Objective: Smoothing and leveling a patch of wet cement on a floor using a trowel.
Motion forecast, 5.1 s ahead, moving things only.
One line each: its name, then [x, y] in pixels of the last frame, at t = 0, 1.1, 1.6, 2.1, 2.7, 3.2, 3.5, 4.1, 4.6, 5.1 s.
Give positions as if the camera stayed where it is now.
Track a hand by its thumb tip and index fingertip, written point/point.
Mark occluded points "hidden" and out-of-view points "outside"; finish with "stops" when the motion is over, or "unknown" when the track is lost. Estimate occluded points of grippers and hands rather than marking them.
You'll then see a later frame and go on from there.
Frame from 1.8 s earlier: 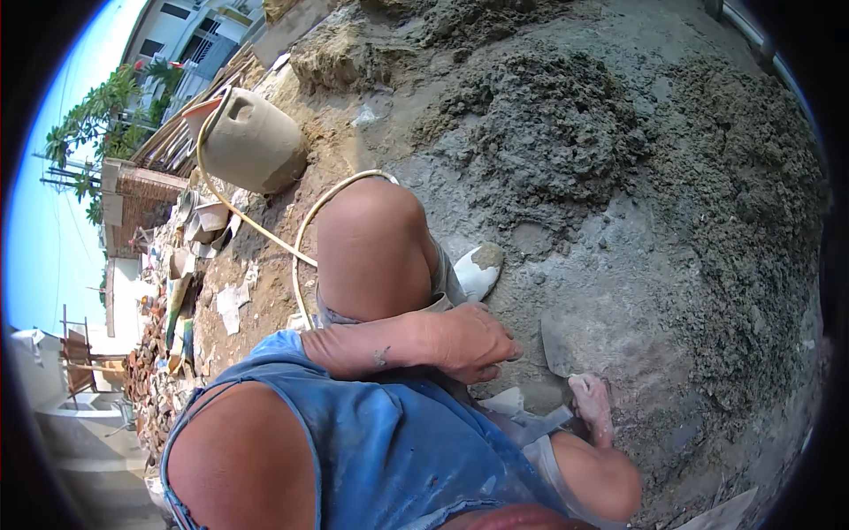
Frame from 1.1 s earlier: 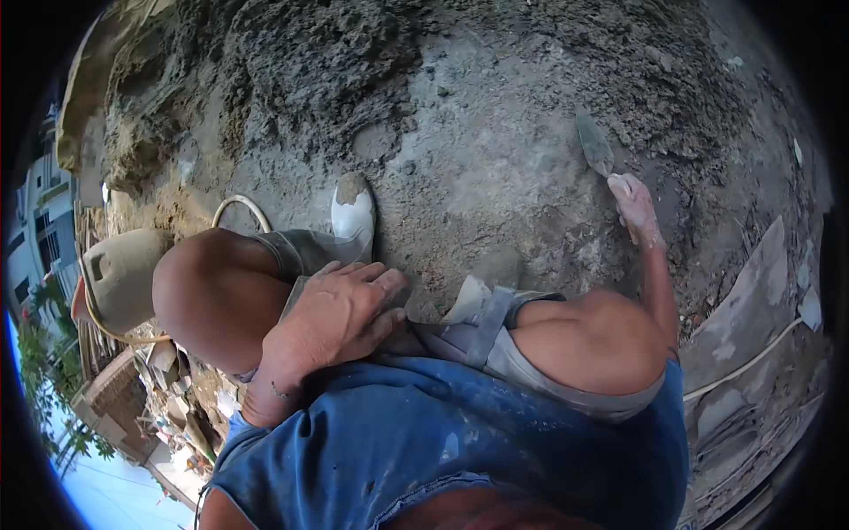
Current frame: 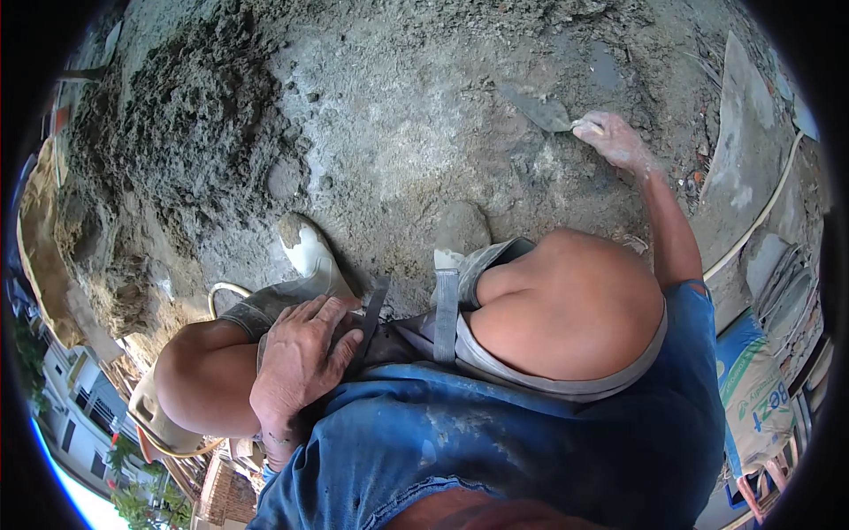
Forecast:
pointed steel trowel with wooden handle: [560, 121] [472, 186] [446, 171] [385, 255] [384, 208] [425, 120] [433, 120] [395, 3] [273, 45] [258, 18]
right hand: [570, 134]/[577, 137] [496, 182]/[502, 175] [467, 174]/[478, 161] [406, 254]/[417, 247] [405, 223]/[413, 214] [426, 140]/[431, 145] [442, 145]/[452, 139] [412, 19]/[423, 6] [289, 59]/[300, 46] [262, 33]/[271, 21]

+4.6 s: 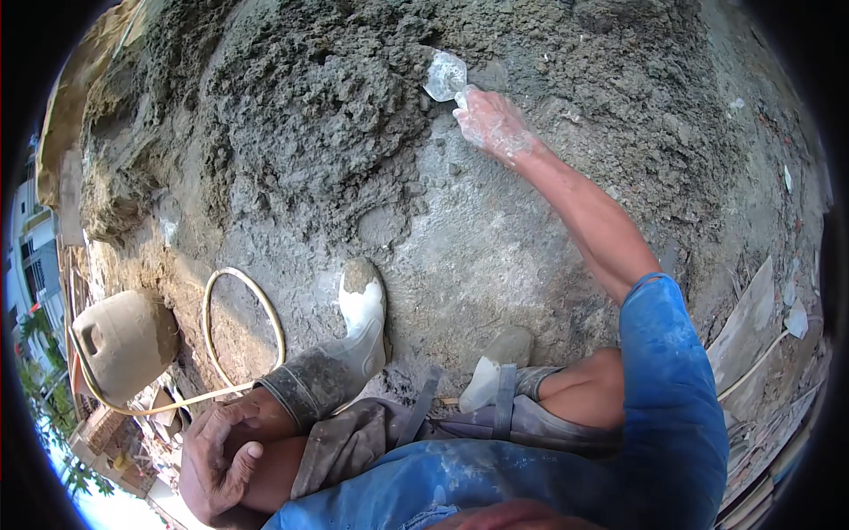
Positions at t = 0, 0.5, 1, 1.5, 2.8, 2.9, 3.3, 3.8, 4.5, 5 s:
pointed steel trowel with wooden handle: [452, 85] [446, 39] [410, 21] [516, 101] [534, 134] [520, 132] [521, 144] [500, 301] [540, 261] [599, 300]
left hand: [267, 449]/[249, 416] [253, 448]/[236, 423] [269, 444]/[248, 412] [287, 446]/[266, 412] [290, 476]/[268, 442] [294, 472]/[273, 439] [310, 480]/[289, 445] [289, 467]/[264, 424] [347, 443]/[315, 391] [353, 425]/[324, 369]
right hand: [460, 112]/[472, 104] [442, 59]/[453, 51] [423, 38]/[418, 24] [533, 139]/[538, 121] [529, 161]/[538, 152] [520, 149]/[529, 143] [537, 181]/[539, 159] [507, 317]/[514, 315] [547, 272]/[543, 280] [601, 311]/[594, 314]

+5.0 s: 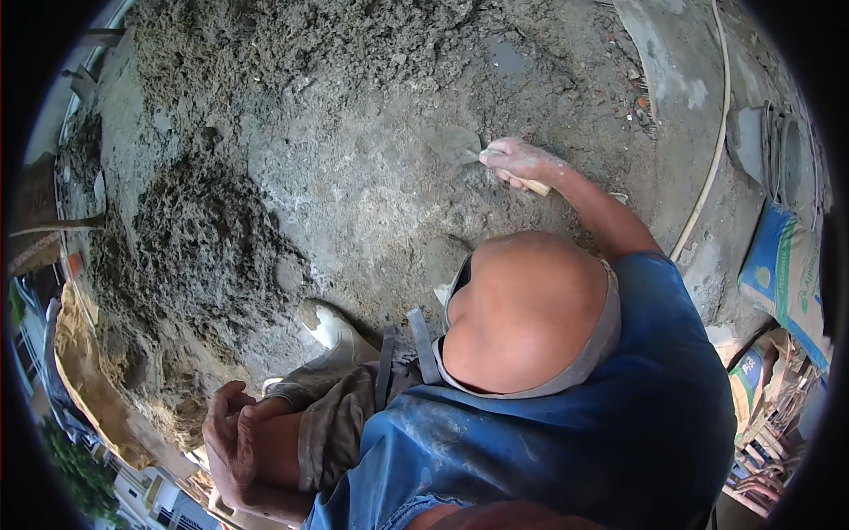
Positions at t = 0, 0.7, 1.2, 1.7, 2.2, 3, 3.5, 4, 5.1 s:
pointed steel trowel with wooden handle: [471, 154] [547, 163] [568, 146] [549, 109] [538, 95] [522, 91] [517, 78] [483, 35] [382, 66]
left hand: [252, 402]/[242, 383] [265, 313]/[253, 298] [274, 306]/[259, 288] [279, 303]/[270, 281] [263, 335]/[257, 315] [262, 349]/[254, 329] [266, 357]/[259, 334] [258, 362]/[249, 342] [235, 407]/[217, 385]
right hand: [479, 158]/[488, 166] [527, 186]/[524, 187] [535, 155]/[552, 154] [518, 133]/[523, 120] [525, 93]/[525, 103] [503, 102]/[519, 96] [492, 95]/[506, 93] [465, 59]/[482, 53] [405, 89]/[414, 65]

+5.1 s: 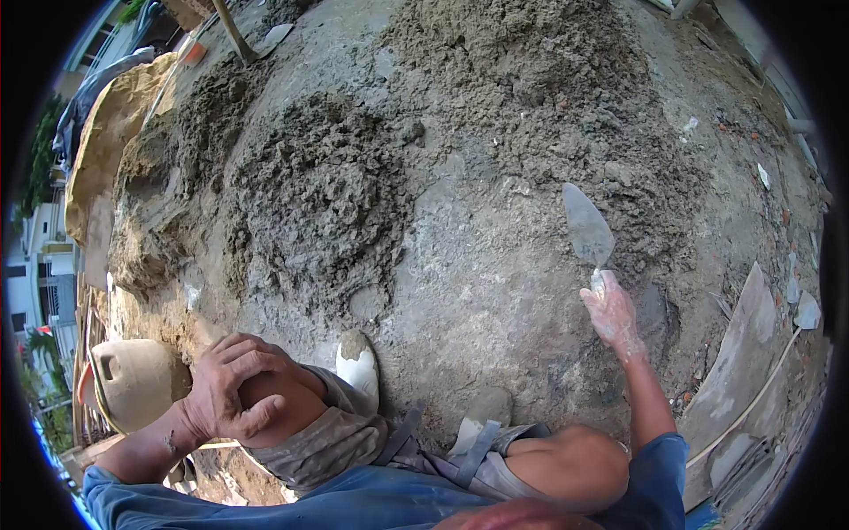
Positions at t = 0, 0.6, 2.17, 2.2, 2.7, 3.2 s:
pointed steel trowel with wooden handle: [593, 249] [558, 272] [724, 499] [727, 498] [741, 426] hidden
left hand: [281, 402]/[276, 365] [251, 480]/[256, 453] [296, 223]/[311, 242] [312, 169]/[327, 194] [641, 83]/[619, 109] unknown
right hand: [591, 284]/[608, 270] [565, 303]/[570, 286] [699, 526]/[698, 519] [707, 519]/[708, 513] [726, 448]/[710, 461] unknown

